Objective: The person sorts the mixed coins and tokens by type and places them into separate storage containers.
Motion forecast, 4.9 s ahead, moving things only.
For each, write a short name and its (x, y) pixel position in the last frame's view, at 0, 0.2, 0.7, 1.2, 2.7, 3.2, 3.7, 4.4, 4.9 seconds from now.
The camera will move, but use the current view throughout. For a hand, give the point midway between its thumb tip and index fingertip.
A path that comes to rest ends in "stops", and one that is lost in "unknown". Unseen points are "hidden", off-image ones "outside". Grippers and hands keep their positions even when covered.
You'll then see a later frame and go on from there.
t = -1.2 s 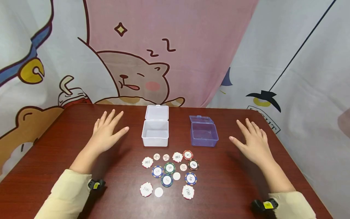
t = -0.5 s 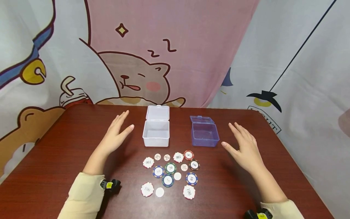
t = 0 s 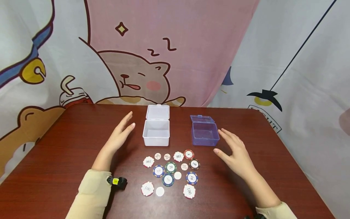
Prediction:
left hand: (137, 118) (139, 118) (142, 121) (146, 124) (148, 128) unknown
right hand: (220, 141) (217, 145) (210, 155) (206, 161) (198, 166) (199, 167) (197, 166) (198, 167) (200, 163)

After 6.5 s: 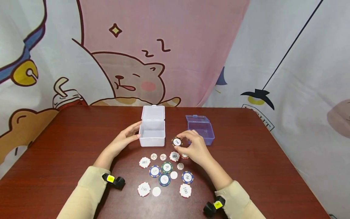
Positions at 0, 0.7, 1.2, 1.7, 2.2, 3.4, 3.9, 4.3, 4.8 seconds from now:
dark brown poker chip: (177, 142) (168, 134) (163, 129) (159, 127) (158, 128) (157, 136) stops
right hand: (180, 143) (170, 136) (166, 130) (162, 127) (160, 128) (164, 129) (169, 135) (172, 143) (176, 152)

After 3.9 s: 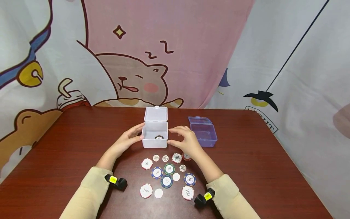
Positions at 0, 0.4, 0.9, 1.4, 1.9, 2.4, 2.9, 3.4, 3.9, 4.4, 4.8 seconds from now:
white and red 100 chip: (177, 158) (177, 158) (177, 158) (177, 158) (177, 157) (177, 157) (177, 156) (176, 153) (174, 148) (170, 139) (167, 134)
right hand: (172, 136) (174, 144) (178, 153) (179, 158) (179, 159) (179, 160) (179, 157) (178, 154) (176, 149) (172, 140) (169, 134)

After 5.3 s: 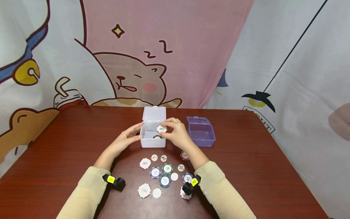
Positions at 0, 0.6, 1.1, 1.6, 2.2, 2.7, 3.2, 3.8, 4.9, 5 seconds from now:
right hand: (163, 129) (161, 127) (161, 128) (161, 129) (153, 141) (148, 154) (145, 161) (146, 164) stops

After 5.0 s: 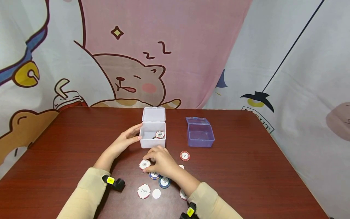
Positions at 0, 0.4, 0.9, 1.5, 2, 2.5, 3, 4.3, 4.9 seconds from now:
white and red 100 chip: (144, 164) (145, 164) (146, 158) (148, 148) (152, 138) (156, 130) (157, 128) (157, 136) (157, 136)
right hand: (146, 166) (146, 166) (147, 161) (149, 151) (153, 139) (158, 131) (159, 129) (163, 132) (159, 146)

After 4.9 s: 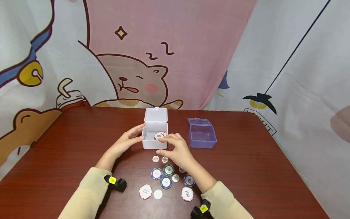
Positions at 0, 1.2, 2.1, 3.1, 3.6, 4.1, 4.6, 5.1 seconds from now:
blue 10 poker chip: (156, 174) (156, 174) (157, 173) (157, 172) (158, 166) (161, 157) (161, 146) (160, 135)
right hand: (161, 147) (158, 171) (158, 175) (158, 173) (159, 167) (163, 158) (162, 147) (161, 136)

